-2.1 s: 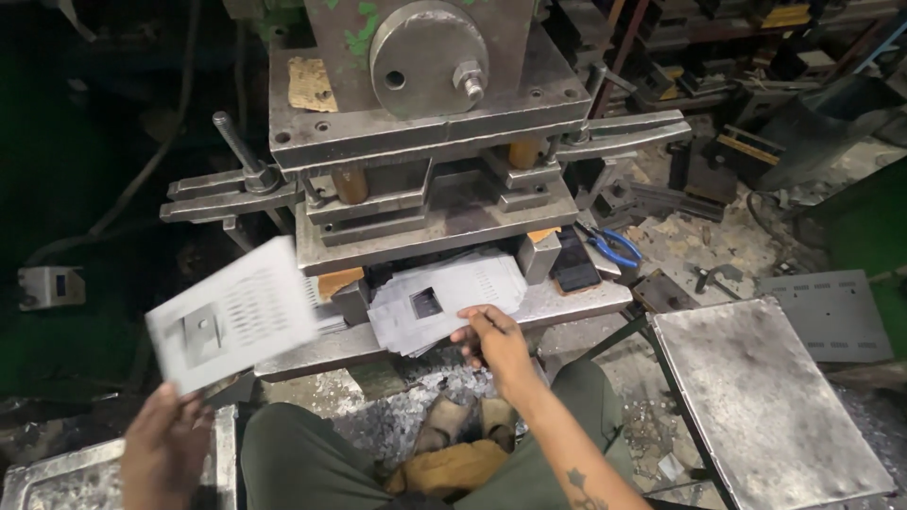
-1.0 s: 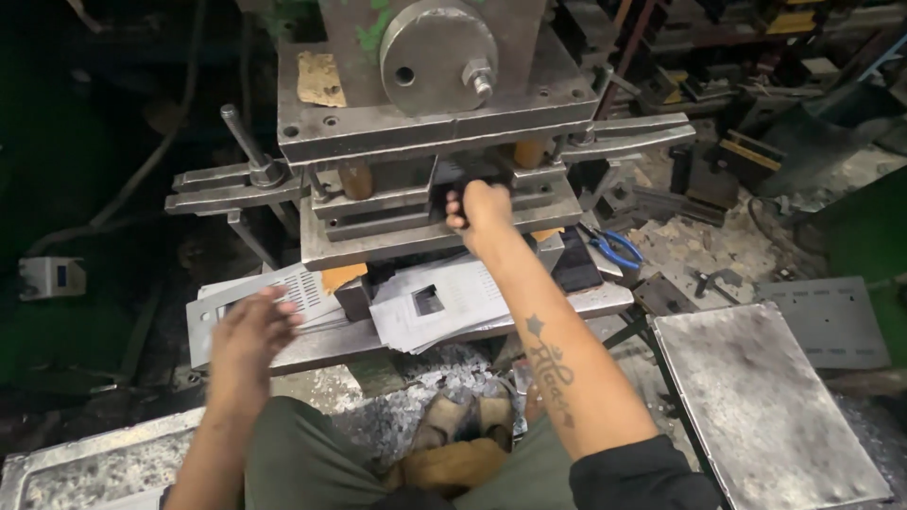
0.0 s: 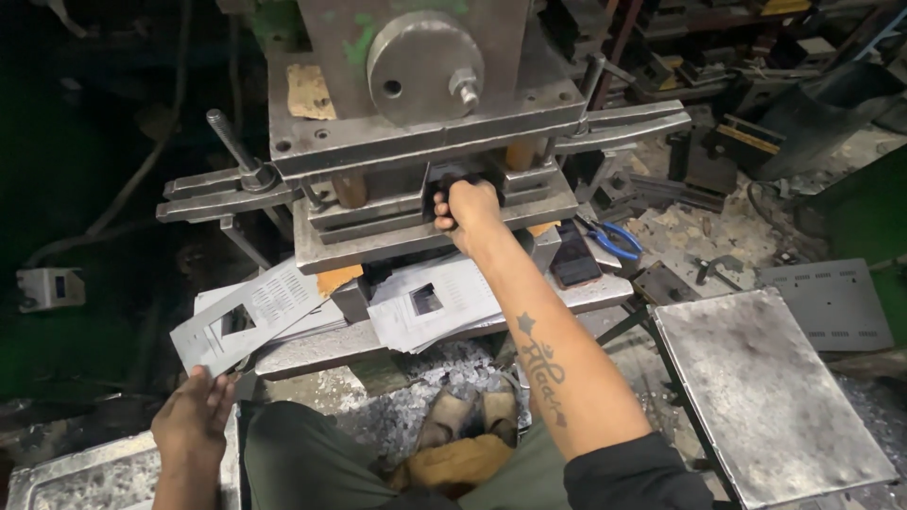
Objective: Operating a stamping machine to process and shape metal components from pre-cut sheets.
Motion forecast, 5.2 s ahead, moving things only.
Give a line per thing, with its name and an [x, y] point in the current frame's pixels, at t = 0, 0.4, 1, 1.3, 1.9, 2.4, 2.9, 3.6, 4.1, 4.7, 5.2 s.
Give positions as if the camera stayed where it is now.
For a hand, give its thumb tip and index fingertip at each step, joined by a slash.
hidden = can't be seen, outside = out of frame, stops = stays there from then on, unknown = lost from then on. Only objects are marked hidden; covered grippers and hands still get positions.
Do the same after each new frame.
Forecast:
slotted metal plate: [459, 177] [462, 179] [458, 297] [451, 298] [451, 298] [451, 298] [451, 298] hidden hidden hidden hidden
slotted metal plate: [251, 317] [247, 327] [270, 313] [441, 251] [459, 175] [462, 170] [463, 177] [462, 279] [450, 297] stops
slotted metal plate: hidden hidden hidden [254, 320] [254, 320] [254, 320] [246, 320] [202, 358] [439, 246] [459, 176] [463, 176]
left hand: [195, 374]/[203, 373] [189, 393]/[198, 390] [192, 389]/[208, 379] [346, 290]/[360, 286] [330, 335]/[349, 325] [182, 399]/[215, 399] [194, 384]/[204, 382] [136, 441]/[141, 437] [348, 285]/[355, 285] [335, 369]/[356, 360] [203, 408]/[218, 407]
right hand: [454, 195]/[447, 183] [458, 193]/[445, 183] [491, 319]/[486, 324] [473, 303]/[462, 313] [459, 193]/[441, 188] [454, 192]/[443, 187] [453, 192]/[445, 186] [494, 304]/[489, 307] [470, 301]/[463, 322] [452, 201]/[433, 198] [462, 194]/[449, 185]

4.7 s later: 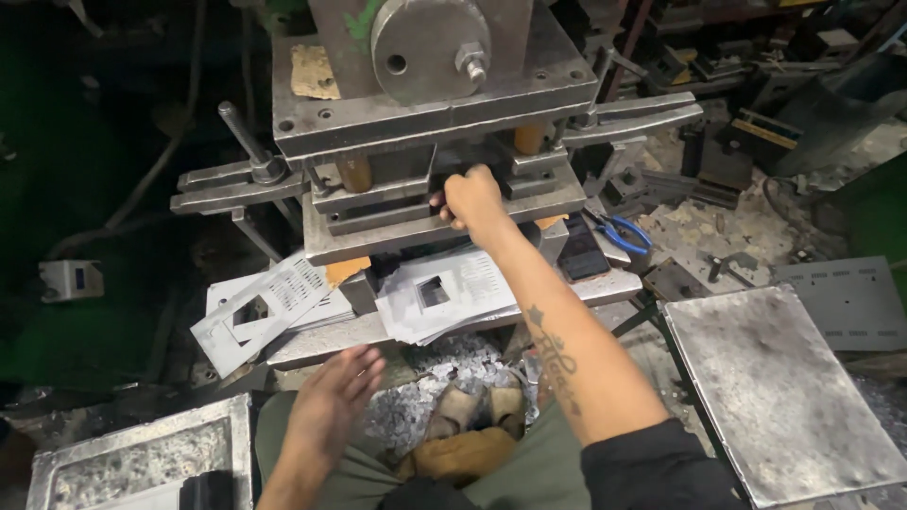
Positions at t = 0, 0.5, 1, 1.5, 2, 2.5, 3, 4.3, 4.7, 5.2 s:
slotted metal plate: [466, 166] [470, 166] [469, 164] [471, 171] [451, 194] [465, 287] [456, 286] stops
slotted metal plate: [264, 312] [264, 312] [264, 312] [260, 311] [251, 325] [317, 292] [453, 191] [467, 164] stops
left hand: [343, 355]/[364, 348] [215, 393]/[230, 393] [207, 370]/[228, 366] [205, 365]/[226, 374] [192, 399]/[200, 394] [232, 357]/[256, 352] [375, 249]/[403, 250] [312, 391]/[333, 387] [226, 393]/[253, 390] [229, 366]/[238, 365]
right hand: [459, 191]/[440, 188] [470, 185]/[456, 176] [465, 184]/[453, 180] [469, 188]/[454, 181] [477, 197]/[469, 197] [497, 310]/[490, 319] [462, 225]/[444, 225] [471, 186]/[460, 174] [464, 189]/[448, 180] [466, 188]/[451, 177]

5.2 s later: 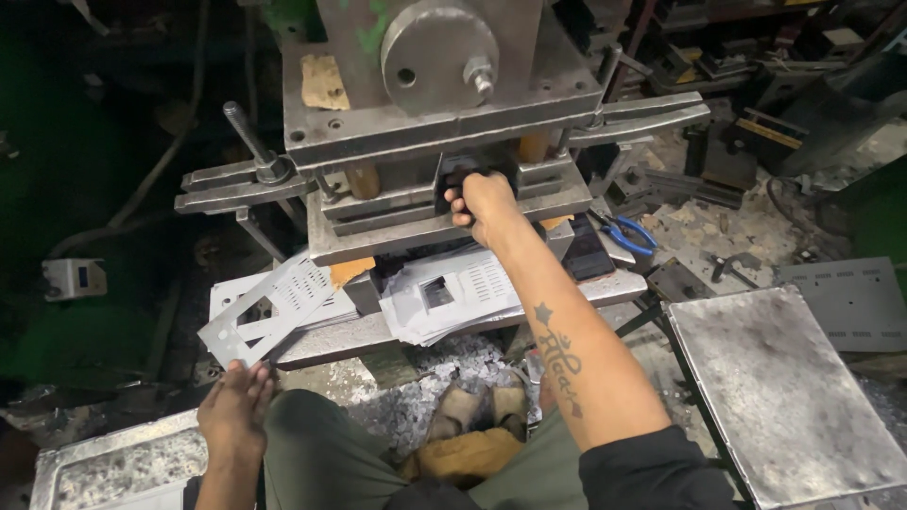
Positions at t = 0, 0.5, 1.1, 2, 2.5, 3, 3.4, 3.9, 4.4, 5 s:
slotted metal plate: [473, 170] [473, 172] [466, 285] [459, 288] [459, 288] [459, 288] [459, 288] hidden hidden hidden
slotted metal plate: [268, 312] [265, 308] [373, 273] [473, 167] [472, 168] [473, 173] [475, 168] [464, 290] stops
slotted metal plate: hidden hidden [276, 307] [276, 307] [276, 307] [266, 307] [266, 318] [252, 314] [449, 195] [472, 170]
left hand: [232, 367]/[241, 366] [237, 380]/[237, 372] [289, 332]/[302, 324] [320, 320]/[334, 311] [193, 340]/[186, 343] [219, 363]/[222, 366] [219, 387]/[228, 387] [176, 390]/[189, 381] [371, 234]/[397, 240] [328, 370]/[348, 363]
right hand: [470, 190]/[455, 179] [476, 195]/[462, 184] [501, 314]/[493, 317] [466, 189]/[449, 186] [465, 186]/[454, 178] [467, 189]/[451, 180] [479, 190]/[470, 187] [497, 317]/[491, 325] [465, 275]/[450, 285] [467, 190]/[447, 189]

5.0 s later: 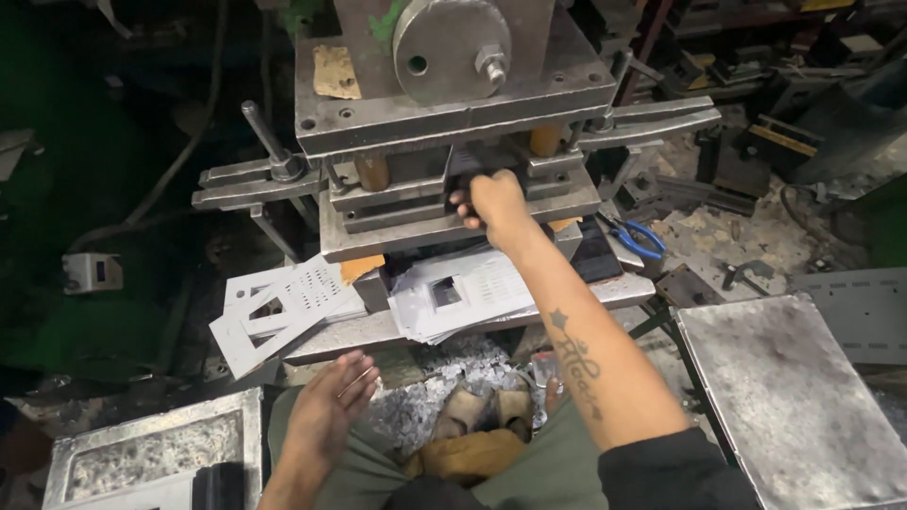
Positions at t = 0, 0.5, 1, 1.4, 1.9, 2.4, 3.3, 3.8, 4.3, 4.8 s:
slotted metal plate: [483, 167] [483, 166] [483, 165] [482, 164] [483, 171] [475, 273] [469, 286] stops
slotted metal plate: [281, 313] [281, 313] [281, 313] [280, 311] [281, 316] [255, 325] [489, 167] stops
slotted metal plate: hidden hidden hidden hidden hidden [303, 289] [303, 289] [303, 289] [303, 289] [280, 306]
left hand: [339, 362]/[358, 355] [233, 384]/[257, 375] [228, 367]/[240, 362] [233, 369]/[241, 365] [238, 378]/[245, 373] [200, 402]/[210, 396] [380, 277]/[395, 269] [273, 311]/[282, 302] [210, 326]/[219, 351] [241, 372]/[248, 369]
right hand: [478, 188]/[458, 186] [474, 188]/[461, 177] [471, 181]/[461, 177] [472, 184]/[461, 178] [475, 182]/[465, 176] [507, 298]/[503, 295] [478, 189]/[464, 197] [483, 185]/[470, 180] [476, 179]/[462, 182] [479, 179]/[466, 176]

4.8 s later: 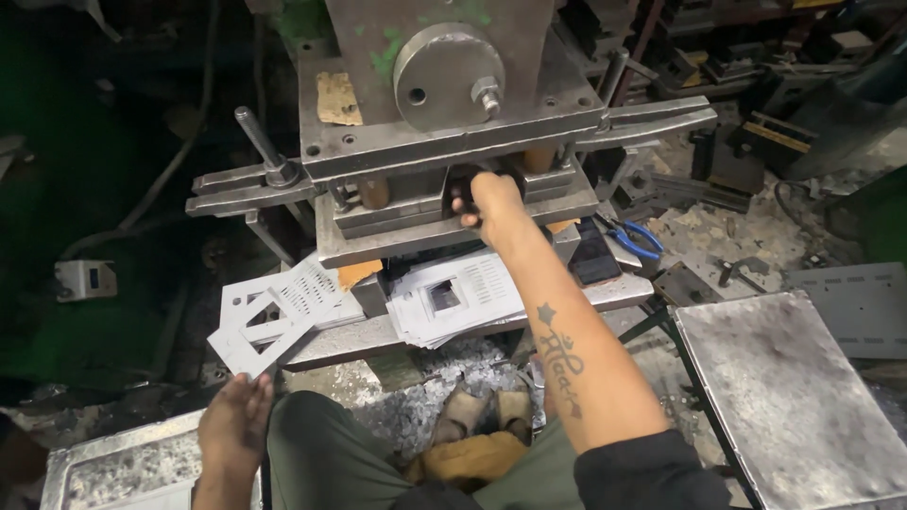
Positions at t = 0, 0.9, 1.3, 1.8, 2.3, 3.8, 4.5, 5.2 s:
slotted metal plate: [480, 174] [473, 308] [473, 308] [473, 308] [473, 308] [473, 308] hidden hidden
slotted metal plate: [276, 320] [434, 278] [451, 202] [480, 174] [478, 173] [481, 176] [469, 292] [463, 296]
slotted metal plate: hidden [290, 307] [290, 307] [290, 307] [290, 307] [279, 318] [231, 319] [497, 201]
left hand: [238, 381]/[245, 378] [325, 311]/[342, 305] [388, 254]/[409, 255] [329, 343]/[346, 335] [219, 335]/[222, 329] [247, 368]/[251, 369] [185, 400]/[194, 395] [387, 270]/[398, 268]
right hand: [476, 185]/[463, 181] [502, 322]/[495, 336] [478, 248]/[461, 253] [469, 191]/[454, 188] [467, 188]/[461, 186] [476, 190]/[462, 184] [502, 316]/[493, 324] [485, 228]/[465, 234]

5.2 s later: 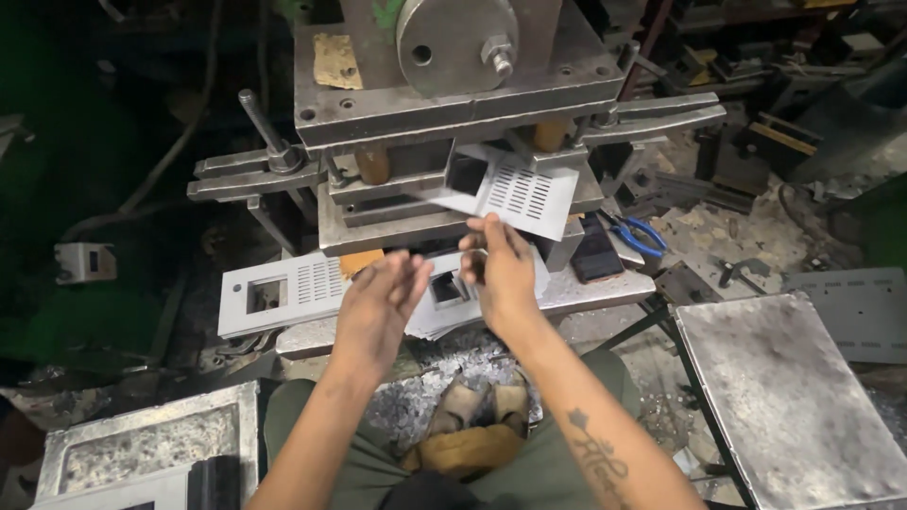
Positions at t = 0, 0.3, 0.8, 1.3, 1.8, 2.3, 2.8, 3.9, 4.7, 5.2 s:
slotted metal plate: [503, 188] [503, 187] [493, 167] [489, 164] [487, 163] [488, 169] [474, 272] [468, 285] stops
slotted metal plate: [291, 292] [291, 292] [291, 292] [291, 292] [291, 292] [291, 292] [294, 292] [432, 310] [484, 167] [486, 163]
left hand: [391, 255]/[401, 254] [350, 321]/[353, 318] [323, 324]/[290, 293] [327, 329]/[291, 294] [328, 328]/[292, 293] [308, 334]/[291, 295] [282, 328]/[292, 301] [416, 378]/[428, 333] [327, 341]/[293, 298] [329, 340]/[293, 297]
right hand: [490, 216]/[469, 222] [494, 209]/[488, 216] [488, 190]/[482, 190] [487, 178]/[475, 172] [477, 184]/[461, 181] [480, 183]/[471, 177] [506, 288]/[509, 300] [452, 340]/[457, 301] [465, 185]/[457, 190] [481, 190]/[471, 182]

